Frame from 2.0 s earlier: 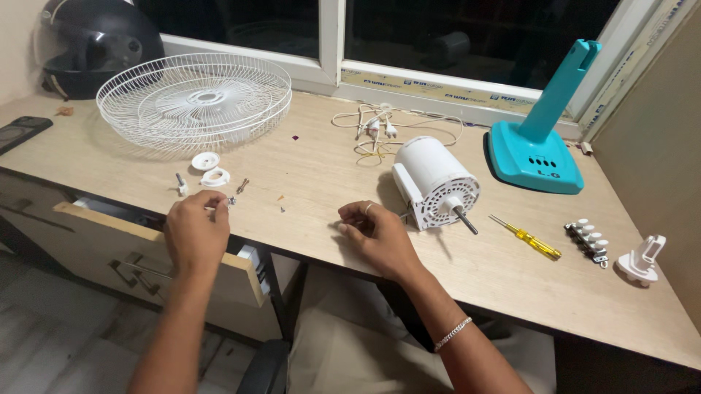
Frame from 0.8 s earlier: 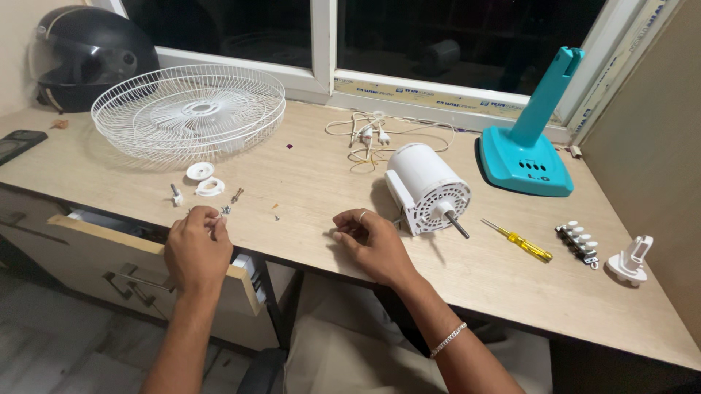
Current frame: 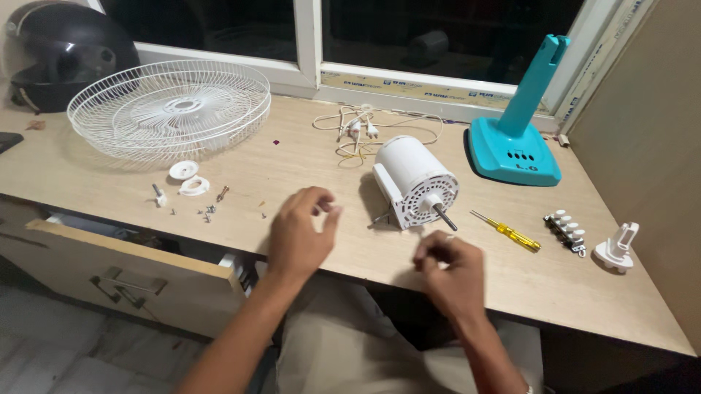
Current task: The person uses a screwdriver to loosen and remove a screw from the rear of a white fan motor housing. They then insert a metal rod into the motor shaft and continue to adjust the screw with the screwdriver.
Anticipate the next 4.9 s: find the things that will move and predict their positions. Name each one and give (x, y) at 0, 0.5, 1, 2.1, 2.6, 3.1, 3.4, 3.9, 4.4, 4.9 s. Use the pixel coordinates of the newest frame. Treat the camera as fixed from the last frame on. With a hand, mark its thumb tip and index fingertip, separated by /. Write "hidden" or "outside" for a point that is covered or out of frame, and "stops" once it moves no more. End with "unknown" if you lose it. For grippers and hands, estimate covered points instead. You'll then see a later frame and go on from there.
left hand: (336, 210)/(329, 201) (412, 207)/(387, 199) (412, 212)/(391, 209) (403, 216)/(393, 215) (408, 218)/(393, 221) stops
right hand: (431, 258)/(419, 256) (479, 226)/(470, 221) (471, 222)/(462, 229) (432, 207)/(435, 203) (431, 205)/(437, 203) (433, 203)/(438, 203) (430, 204)/(436, 199) (432, 203)/(439, 200) stops

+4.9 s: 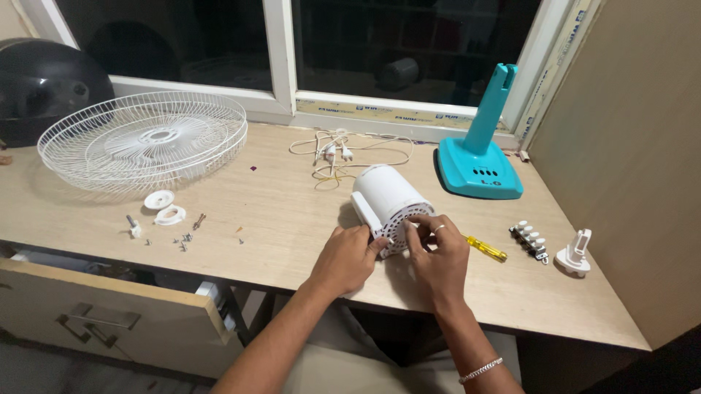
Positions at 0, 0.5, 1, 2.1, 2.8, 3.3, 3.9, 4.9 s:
white fan motor housing: (390, 207) (390, 207) (390, 203) (389, 204) (387, 205) (387, 204) (388, 205) (376, 213)
yellow-handled screwdriver: (482, 246) (482, 246) (458, 241) (442, 239) (442, 240) (436, 238) (433, 231) (433, 242)
left hand: (385, 239)/(371, 243) (375, 232)/(362, 231) (393, 228)/(374, 181) (391, 244)/(375, 188) (391, 243)/(364, 185) (391, 242)/(367, 185) (392, 244)/(368, 186) (381, 256)/(359, 197)
right hand: (407, 225)/(413, 219) (437, 221)/(440, 219) (464, 260)/(461, 241) (430, 236)/(430, 236) (426, 238)/(426, 233) (425, 240)/(428, 230) (427, 241)/(425, 225) (411, 246)/(415, 238)

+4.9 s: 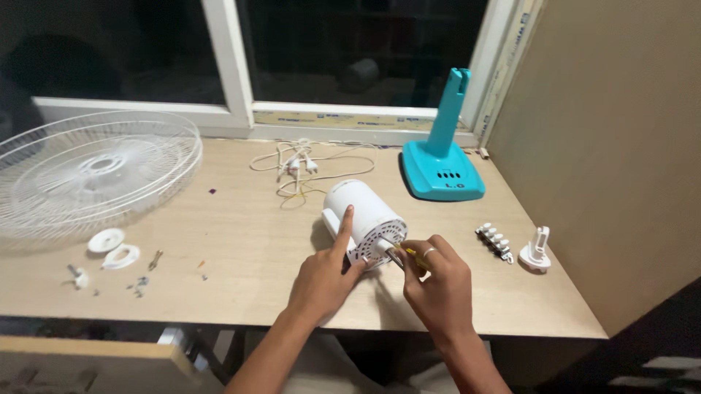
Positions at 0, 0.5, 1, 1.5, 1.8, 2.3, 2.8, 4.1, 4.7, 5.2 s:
white fan motor housing: (365, 222) (376, 228) (368, 250) (344, 265) (342, 269) (340, 267) (345, 275) (317, 261) (313, 280) (318, 283)
yellow-handled screwdriver: (407, 252) (433, 271) (435, 289) (411, 298) (403, 307) (402, 310) (411, 318) (390, 314) (388, 344) (401, 352)
left hand: (371, 265)/(348, 207) (378, 274)/(362, 212) (379, 295)/(350, 239) (359, 315)/(326, 257) (359, 319)/(322, 259) (356, 314)/(300, 253) (358, 326)/(298, 261) (342, 313)/(255, 245) (337, 339)/(243, 268) (341, 344)/(249, 271)
right hand: (399, 254)/(403, 246) (416, 260)/(424, 259) (423, 275)/(429, 276) (404, 295)/(406, 288) (396, 304)/(400, 298) (397, 304)/(400, 300) (403, 311)/(409, 311) (384, 321)/(394, 308) (385, 357)/(403, 340) (399, 354)/(407, 347)

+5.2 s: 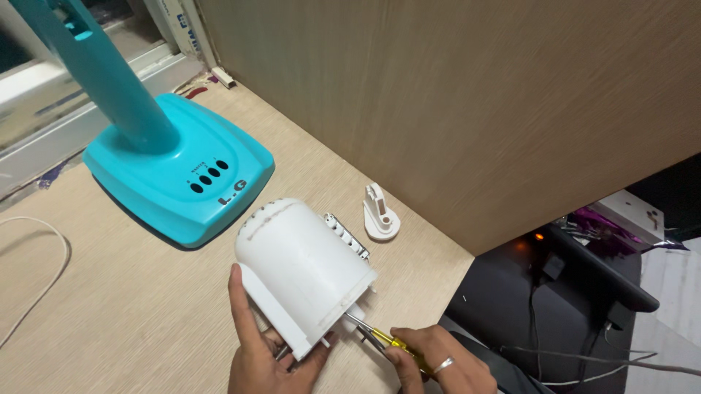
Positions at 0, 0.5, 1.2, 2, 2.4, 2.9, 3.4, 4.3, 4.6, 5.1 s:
white fan motor housing: (305, 275) (308, 280) (320, 278) (322, 258) (310, 244) (350, 244) (361, 248) (358, 247) (353, 240) (352, 238)
yellow-handled screwdriver: (389, 340) (381, 344) (407, 350) (391, 319) (365, 295) (398, 283) (401, 285) (392, 278) (387, 270) (391, 271)
left hand: (328, 334)/(234, 264) (328, 339)/(239, 266) (344, 336)/(253, 264) (335, 313)/(263, 236) (323, 292)/(255, 227) (354, 283)/(300, 226) (362, 287)/(329, 257) (357, 280)/(327, 256) (352, 275)/(321, 250) (348, 278)/(329, 255)
right hand: (387, 342)/(395, 335) (380, 355)/(395, 342) (404, 352)/(410, 333) (381, 314)/(381, 306) (357, 294)/(363, 277) (390, 285)/(392, 273) (398, 289)/(401, 291) (386, 276)/(396, 284) (382, 274)/(391, 271) (383, 278)/(392, 266)

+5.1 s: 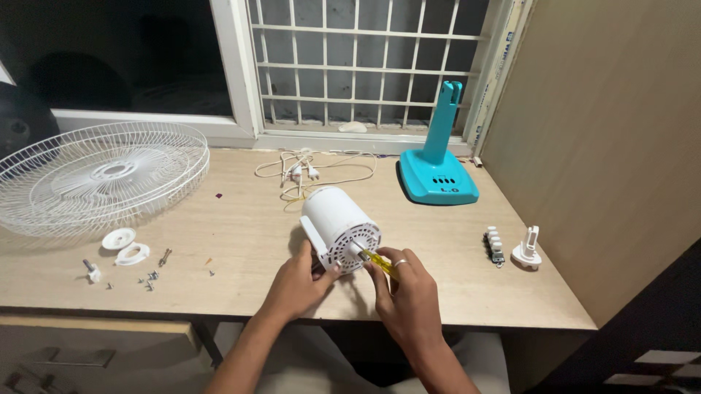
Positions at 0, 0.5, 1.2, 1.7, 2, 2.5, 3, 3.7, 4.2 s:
white fan motor housing: (341, 229) (341, 231) (341, 233) (342, 227) (342, 228) (339, 226) (344, 219) (342, 212) (343, 212)
yellow-handled screwdriver: (379, 260) (383, 255) (388, 264) (383, 252) (378, 250) (385, 254) (386, 247) (385, 242) (380, 238)
left hand: (337, 269)/(318, 247) (325, 263)/(325, 252) (333, 271)/(327, 267) (331, 263)/(328, 260) (329, 262)/(328, 261) (326, 266)/(311, 245) (349, 249)/(332, 183) (346, 243)/(331, 180) (346, 240)/(331, 180)
right hand: (371, 267)/(380, 256) (382, 261)/(386, 251) (377, 260)/(393, 257) (381, 256)/(392, 259) (383, 257)/(387, 254) (377, 258)/(382, 246) (380, 251)/(384, 239) (390, 243)/(404, 239) (387, 243)/(389, 242)

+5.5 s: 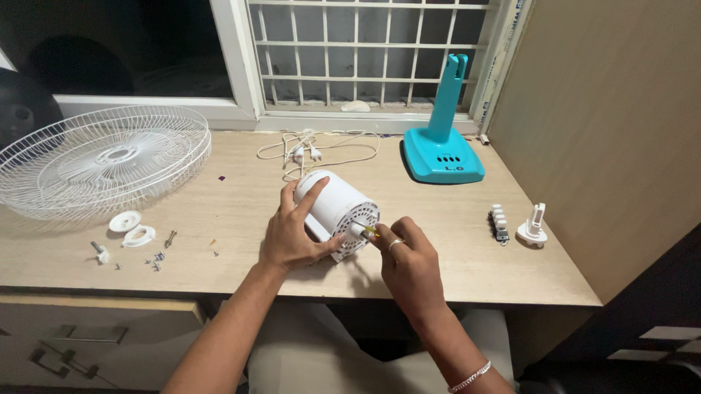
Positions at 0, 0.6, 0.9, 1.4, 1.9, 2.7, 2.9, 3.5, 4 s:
yellow-handled screwdriver: (373, 232) (392, 235) (398, 240) (404, 242) (396, 248) (397, 248) (397, 248) (388, 245) (388, 246)
left hand: (344, 239)/(324, 181) (330, 254)/(295, 211) (333, 259)/(324, 235) (328, 257)/(320, 250) (324, 256)/(316, 254) stops
right hand: (372, 235)/(375, 224) (377, 235)/(388, 229) (385, 239)/(395, 236) (390, 240)/(396, 236) (384, 245)/(388, 243) (384, 243)/(388, 242) (385, 242)/(388, 243) (382, 250)/(387, 241) (375, 248)/(391, 238)

